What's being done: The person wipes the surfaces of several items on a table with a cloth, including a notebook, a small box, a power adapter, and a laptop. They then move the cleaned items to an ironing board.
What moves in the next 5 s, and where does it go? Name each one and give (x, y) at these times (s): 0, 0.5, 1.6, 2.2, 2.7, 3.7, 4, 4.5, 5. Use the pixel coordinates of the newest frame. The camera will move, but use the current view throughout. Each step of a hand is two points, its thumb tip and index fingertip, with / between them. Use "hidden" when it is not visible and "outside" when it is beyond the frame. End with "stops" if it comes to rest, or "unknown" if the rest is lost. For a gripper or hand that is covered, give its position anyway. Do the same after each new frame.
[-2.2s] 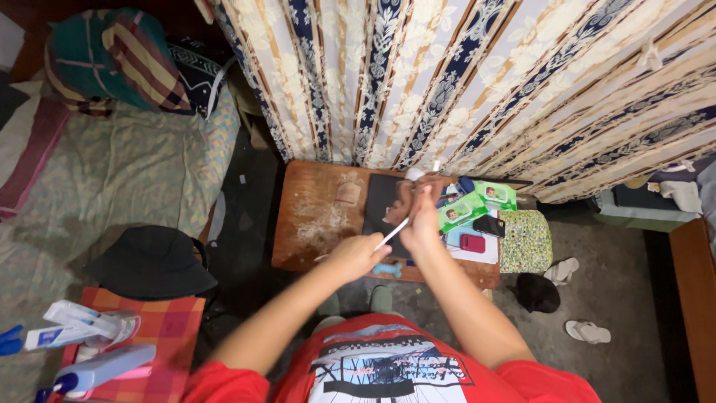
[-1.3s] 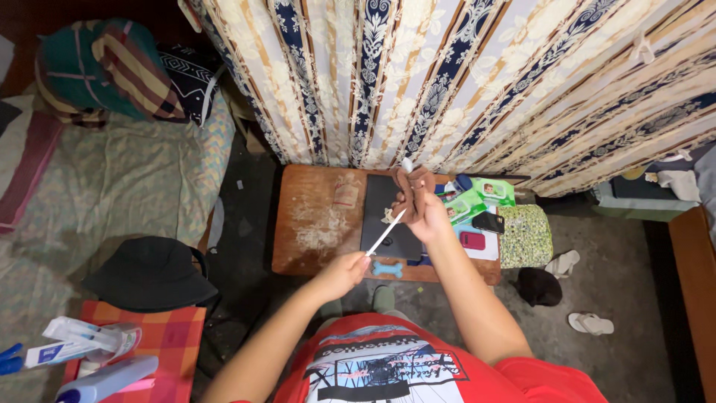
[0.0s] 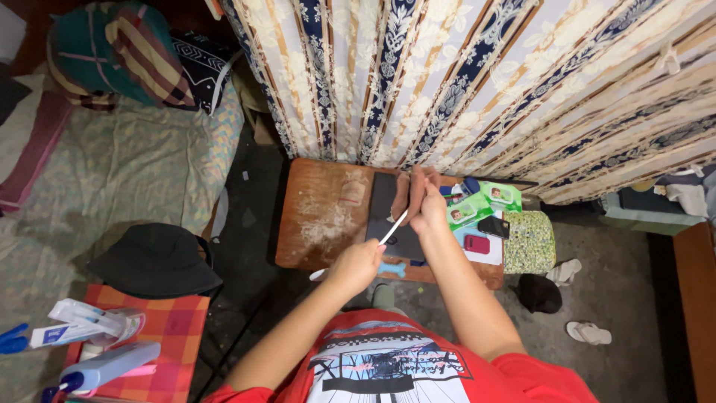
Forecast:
white curved neckband device: (393, 229) (341, 198) (332, 197) (328, 222) (299, 217) (169, 389) (175, 373) (179, 365) (179, 365)
brown cleaning cloth: (413, 193) (381, 211) (369, 252) (388, 243) (349, 276) outside (241, 393) (239, 396) (273, 364)
left hand: (384, 246)/(375, 253) (341, 204)/(354, 200) (325, 192)/(340, 203) (327, 223)/(340, 228) (276, 240)/(305, 219) outside (149, 401)/(153, 395) outside/(145, 398) (230, 385)/(230, 380)
right hand: (428, 174)/(419, 168) (396, 199)/(378, 199) (373, 267)/(371, 246) (401, 244)/(387, 235) (356, 277)/(330, 255) outside (247, 393)/(233, 386) (245, 397)/(227, 386) (284, 363)/(263, 348)

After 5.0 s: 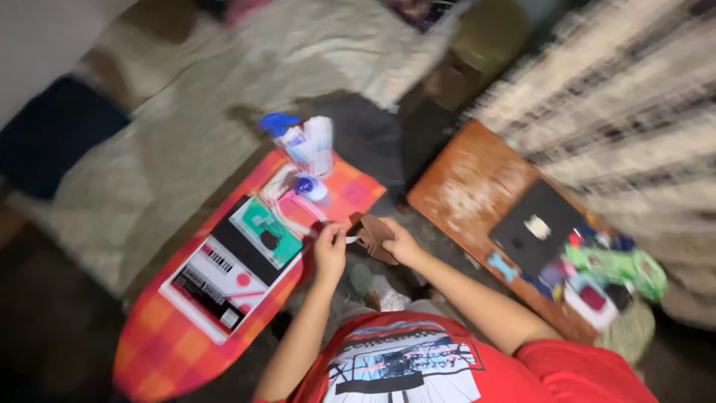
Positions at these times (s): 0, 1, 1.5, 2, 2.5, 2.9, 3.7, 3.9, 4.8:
brown cleaning cloth: (376, 238) (527, 264) (512, 269) (510, 270) (511, 270) (504, 268) (520, 264) (525, 272) (610, 159)
dark gray laptop with sticker: (537, 227) (537, 227) (537, 227) (537, 227) (537, 227) (537, 227) (535, 208) (541, 207) (553, 213)
light blue bone-shaped toy: (502, 266) (502, 266) (502, 266) (502, 266) (484, 226) (459, 191) stops
small black hair tie: (518, 241) (518, 241) (502, 228) (463, 202) (463, 202) (463, 202) hidden hidden hidden
left hand: (344, 229)/(345, 225) (491, 227)/(490, 228) (487, 224)/(485, 224) (474, 239)/(472, 238) (465, 237)/(459, 231) (466, 222)/(464, 216) (497, 219)/(497, 211) (506, 214)/(506, 203) (521, 222)/(527, 211)
right hand: (386, 243)/(374, 221) (537, 263)/(533, 258) (519, 272)/(518, 267) (521, 269)/(519, 264) (521, 271)/(521, 265) (512, 265)/(512, 264) (527, 256)/(518, 251) (527, 262)/(515, 257) (594, 167)/(592, 149)

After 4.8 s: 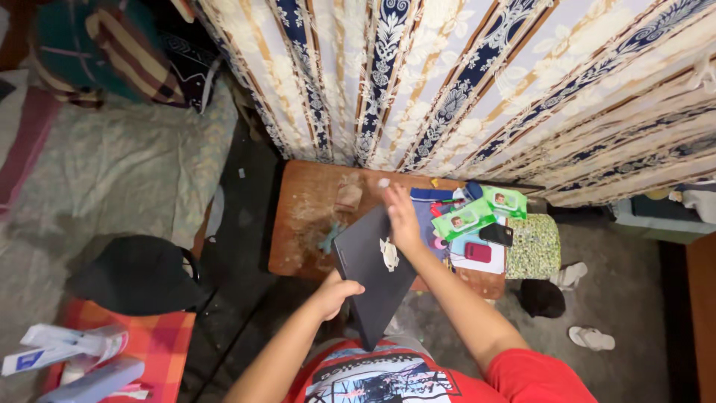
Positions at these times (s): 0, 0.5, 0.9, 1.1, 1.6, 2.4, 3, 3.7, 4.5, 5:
brown cleaning cloth: (389, 195) (409, 188) (382, 199) (348, 212) (404, 202) (445, 220) (430, 234) (424, 217) (455, 207) (404, 193)
dark gray laptop with sticker: (377, 266) (371, 258) (380, 267) (386, 263) (368, 250) (375, 237) (354, 200) (366, 193) (389, 233) (394, 269)
left hand: (359, 286)/(365, 265) (345, 286)/(352, 263) (358, 276)/(365, 253) (360, 275)/(366, 251) (344, 261)/(352, 247) (323, 236)/(341, 230) (344, 263)/(350, 238) (343, 257)/(356, 232) (342, 290)/(357, 270) (352, 286)/(367, 263)
right hand: (379, 213)/(373, 192) (407, 187)/(408, 171) (371, 223)/(363, 203) (359, 230)/(350, 212) (404, 219)/(412, 205) (444, 226)/(443, 212) (458, 231)/(431, 224) (436, 213)/(421, 207) (459, 196)/(451, 187) (416, 227)/(423, 202)

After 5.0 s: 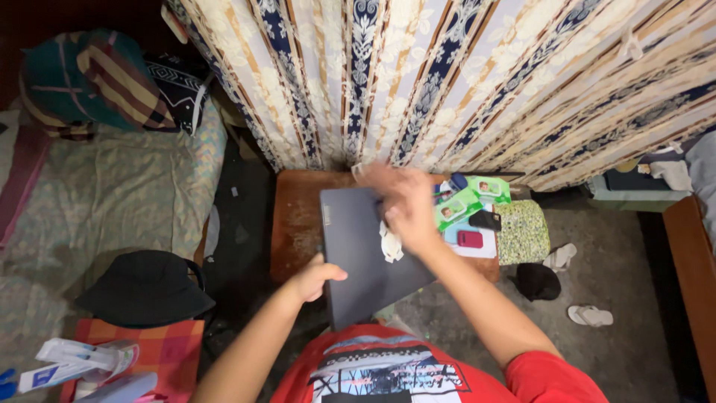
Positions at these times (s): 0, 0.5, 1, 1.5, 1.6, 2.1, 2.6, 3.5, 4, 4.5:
brown cleaning cloth: (378, 179) (345, 181) (420, 207) (444, 203) (455, 202) (436, 204) (350, 219) (418, 185) (450, 193) (399, 205)
dark gray laptop with sticker: (375, 249) (378, 252) (377, 226) (377, 239) (372, 226) (352, 225) (356, 234) (382, 240) (370, 219) (354, 230)
left hand: (340, 274)/(354, 252) (352, 280)/(363, 256) (344, 286)/(354, 255) (322, 265)/(324, 225) (317, 260)/(280, 211) (329, 250)/(331, 231) (356, 254)/(348, 227) (339, 286)/(380, 264) (285, 229)/(318, 212) (323, 260)/(348, 247)
right hand: (392, 209)/(397, 186) (364, 214)/(358, 192) (439, 190)/(416, 195) (459, 225)/(438, 199) (466, 229)/(448, 193) (435, 211)/(439, 196) (359, 253)/(349, 228) (439, 193)/(415, 183) (452, 220)/(439, 189) (398, 227)/(404, 202)

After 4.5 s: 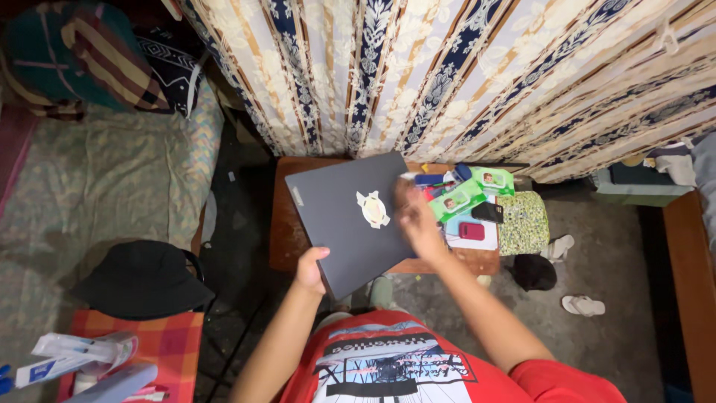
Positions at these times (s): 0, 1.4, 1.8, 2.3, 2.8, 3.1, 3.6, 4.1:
brown cleaning cloth: (404, 196) (345, 278) (282, 312) outside outside outside outside outside
dark gray laptop with sticker: (358, 221) (240, 312) outside outside outside outside outside outside
left hand: (325, 251)/(351, 238) (296, 355)/(281, 323) outside outside outside outside outside outside
right hand: (402, 218)/(409, 193) (321, 267)/(311, 278) (248, 331)/(236, 332) outside outside outside outside outside

